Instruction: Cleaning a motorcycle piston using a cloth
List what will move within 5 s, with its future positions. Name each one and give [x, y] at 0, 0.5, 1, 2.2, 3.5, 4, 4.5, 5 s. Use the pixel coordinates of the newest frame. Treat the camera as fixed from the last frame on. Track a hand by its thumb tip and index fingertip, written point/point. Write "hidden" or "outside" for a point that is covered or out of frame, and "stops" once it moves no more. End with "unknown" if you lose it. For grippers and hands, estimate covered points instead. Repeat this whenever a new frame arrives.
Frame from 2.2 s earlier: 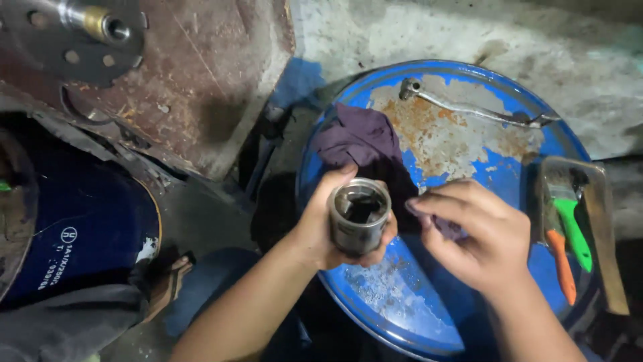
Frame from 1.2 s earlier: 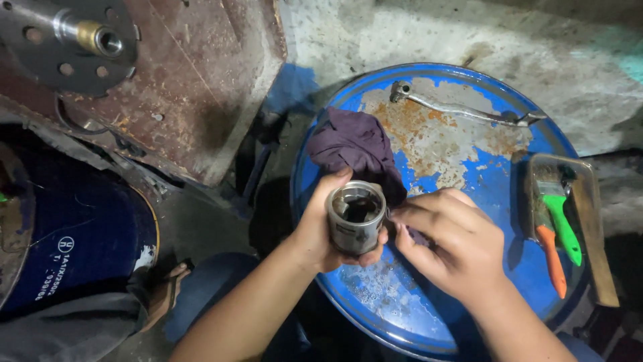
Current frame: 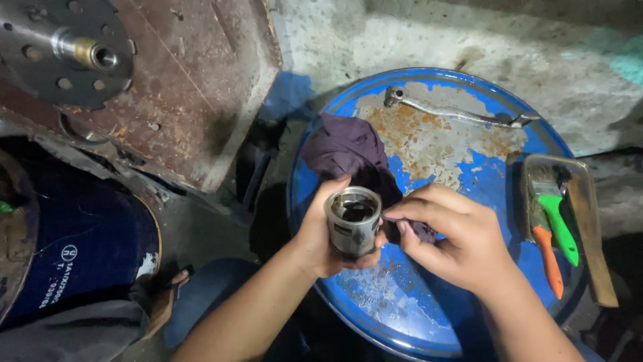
metal motorcycle piston: [354, 220] [356, 223] [353, 220] [384, 235] [368, 216] [376, 232] [379, 235] [392, 248]
purple cloth: [354, 161] [353, 161] [353, 160] [381, 178] [356, 163] stops
left hand: [345, 179]/[377, 219] [348, 180]/[378, 225] [344, 178]/[376, 221] [381, 200]/[402, 190] [380, 213]/[385, 188] [392, 241]/[394, 211] [392, 242]/[397, 220] [389, 222]/[399, 230]
right hand: [398, 224]/[388, 216] [393, 227]/[384, 219] [393, 228]/[382, 217] [505, 165]/[509, 144] [404, 267]/[406, 246] [389, 260]/[391, 247] [387, 268]/[394, 254] [390, 280]/[395, 260]

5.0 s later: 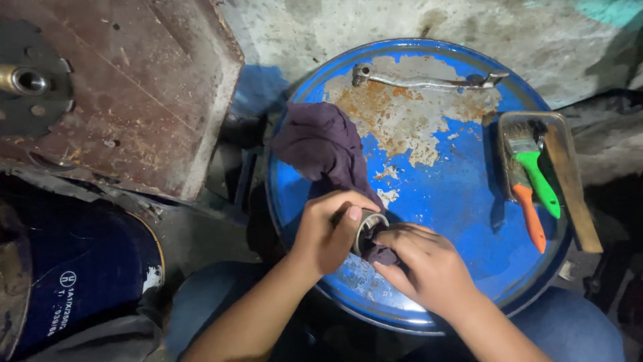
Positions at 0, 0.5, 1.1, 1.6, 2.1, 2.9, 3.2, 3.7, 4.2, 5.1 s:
metal motorcycle piston: [369, 232] [365, 234] [363, 233] [365, 232] [367, 235] [362, 229] [365, 232] [366, 238] [351, 227] [305, 165]
purple cloth: [328, 154] [329, 153] [330, 152] [328, 153] [327, 154] [336, 158] [330, 152] [327, 156] [322, 155] [351, 163]
left hand: [360, 207]/[376, 213] [351, 201]/[378, 214] [356, 197]/[376, 216] [356, 197]/[375, 218] [358, 201]/[377, 215] [347, 195]/[371, 208] [352, 200]/[369, 215] [355, 205]/[378, 224] [345, 197]/[361, 213] [296, 143]/[312, 151]
right hand: [373, 263]/[377, 242] [384, 257]/[382, 246] [374, 269]/[381, 250] [371, 275]/[375, 237] [387, 247]/[403, 213] [420, 213]/[408, 212] [400, 229]/[391, 218] [400, 234]/[396, 249] [387, 251]/[379, 234] [431, 189]/[423, 189]

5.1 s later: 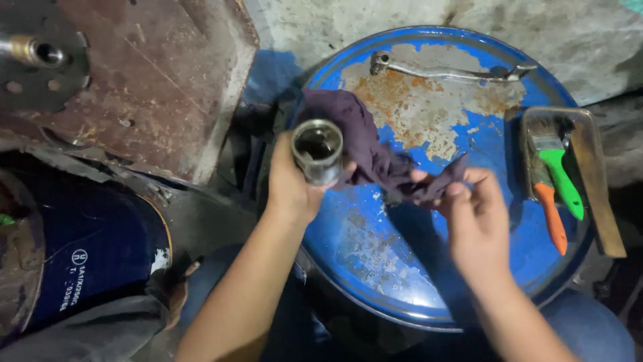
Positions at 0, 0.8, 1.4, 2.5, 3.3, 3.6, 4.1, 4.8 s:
metal motorcycle piston: [318, 152] [310, 122] [307, 116] [379, 178] [381, 180] [381, 187] [384, 189] [382, 194]
purple cloth: [367, 151] [361, 86] [347, 129] stops
left hand: [310, 129]/[326, 138] [296, 92]/[333, 94] [298, 93]/[314, 102] [363, 152]/[373, 152] [357, 161]/[373, 157] [357, 162]/[376, 161] [359, 165]/[377, 163] [357, 170]/[376, 172]
right hand: [450, 180]/[441, 180] outside [395, 156]/[393, 147] [397, 205]/[388, 168] [386, 208]/[385, 170] [380, 215]/[388, 184] [377, 212]/[389, 181] [373, 217]/[389, 186]

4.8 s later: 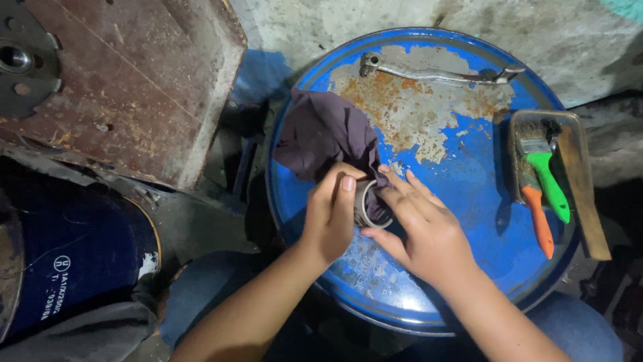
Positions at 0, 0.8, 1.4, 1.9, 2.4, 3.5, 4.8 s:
metal motorcycle piston: [370, 203] [374, 205] [382, 230] [373, 218] [372, 209] [363, 192] [359, 202]
left hand: [344, 178]/[364, 180] [362, 174]/[377, 178] [376, 201]/[386, 219] [364, 188]/[371, 202] [357, 181]/[371, 189] [345, 163]/[353, 168] [335, 168]/[353, 174]
right hand: [361, 227]/[377, 195] [396, 201]/[394, 173] [390, 215]/[395, 213] [416, 187]/[411, 182] [424, 179]/[415, 177] [372, 219]/[366, 204] [386, 237]/[359, 217]

